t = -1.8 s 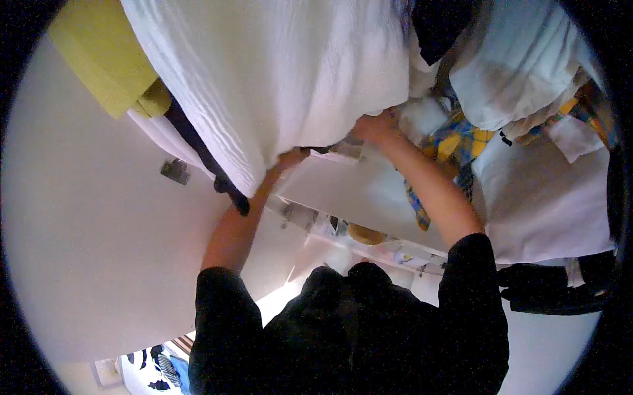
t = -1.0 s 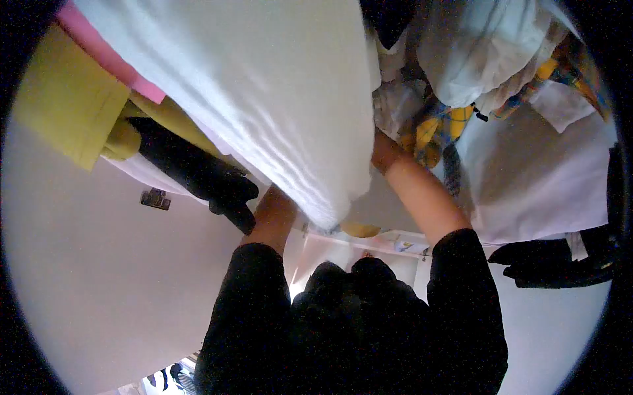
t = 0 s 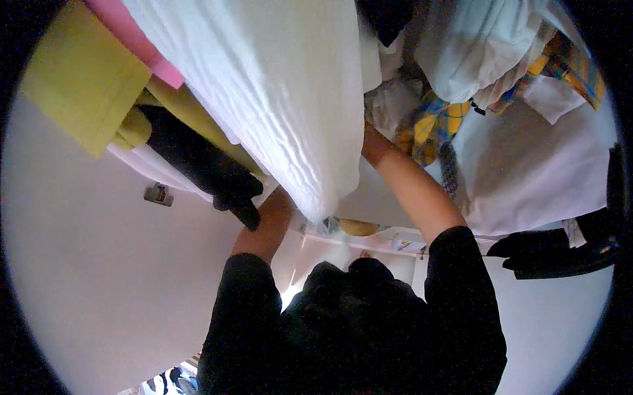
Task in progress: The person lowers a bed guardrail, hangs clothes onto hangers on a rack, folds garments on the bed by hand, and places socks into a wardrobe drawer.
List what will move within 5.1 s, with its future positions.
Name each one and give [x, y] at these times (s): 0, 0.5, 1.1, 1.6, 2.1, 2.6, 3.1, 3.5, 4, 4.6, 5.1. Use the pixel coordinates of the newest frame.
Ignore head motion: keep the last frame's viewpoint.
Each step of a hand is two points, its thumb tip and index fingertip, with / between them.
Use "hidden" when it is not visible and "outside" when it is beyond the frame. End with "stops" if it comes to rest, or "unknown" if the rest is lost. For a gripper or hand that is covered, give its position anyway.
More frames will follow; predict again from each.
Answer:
pair of black socks: hidden hidden [301, 198] [319, 250] [355, 240] [373, 288] [366, 279] [343, 284] [338, 279] [328, 282] [327, 289]
left hand: [316, 159]/[319, 147] [281, 174]/[284, 161] [276, 183]/[277, 171] [309, 224]/[312, 205] [341, 266]/[344, 252] [362, 278]/[367, 268] [359, 290]/[357, 266] [333, 283]/[334, 274] [286, 264]/[293, 262] [320, 284]/[328, 283] [310, 275]/[316, 268]
right hand: [319, 119]/[316, 101] [319, 147]/[318, 123] [318, 158]/[323, 131] [324, 237]/[328, 214] [366, 241]/[372, 234] [377, 285]/[382, 272] [372, 287]/[380, 267] [353, 287]/[358, 278] [346, 288]/[351, 285] [332, 286]/[336, 280] [332, 283]/[332, 268]

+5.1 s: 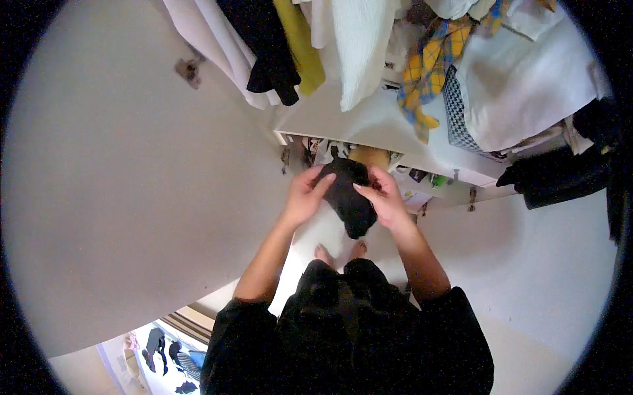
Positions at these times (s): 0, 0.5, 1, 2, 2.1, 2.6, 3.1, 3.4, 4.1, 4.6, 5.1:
pair of black socks: [349, 196] [347, 200] [345, 208] [340, 208] [337, 205] [344, 203] [356, 203] [364, 190] [318, 170] [314, 168] [322, 154]
small white bag with handles: [330, 153] [330, 153] [330, 153] [330, 153] [330, 153] [330, 153] [330, 152] [334, 156] [317, 166] [317, 167] [322, 161]
left hand: [332, 177]/[337, 172] [335, 188]/[338, 176] [335, 199]/[344, 175] [339, 208]/[341, 189] [335, 210]/[336, 190] [338, 210]/[340, 182] [317, 143]/[331, 141] [323, 146]/[327, 144] [319, 180]/[317, 171] [311, 181]/[311, 171] [320, 172]/[314, 163]
right hand: [356, 187]/[354, 171] [357, 189]/[354, 177] [357, 189]/[352, 188] [356, 210]/[349, 197] [351, 214]/[350, 194] [340, 210]/[342, 194] [354, 209]/[359, 197] [361, 196]/[368, 185] [319, 174]/[314, 170] [314, 170]/[312, 164] [336, 164]/[334, 159]

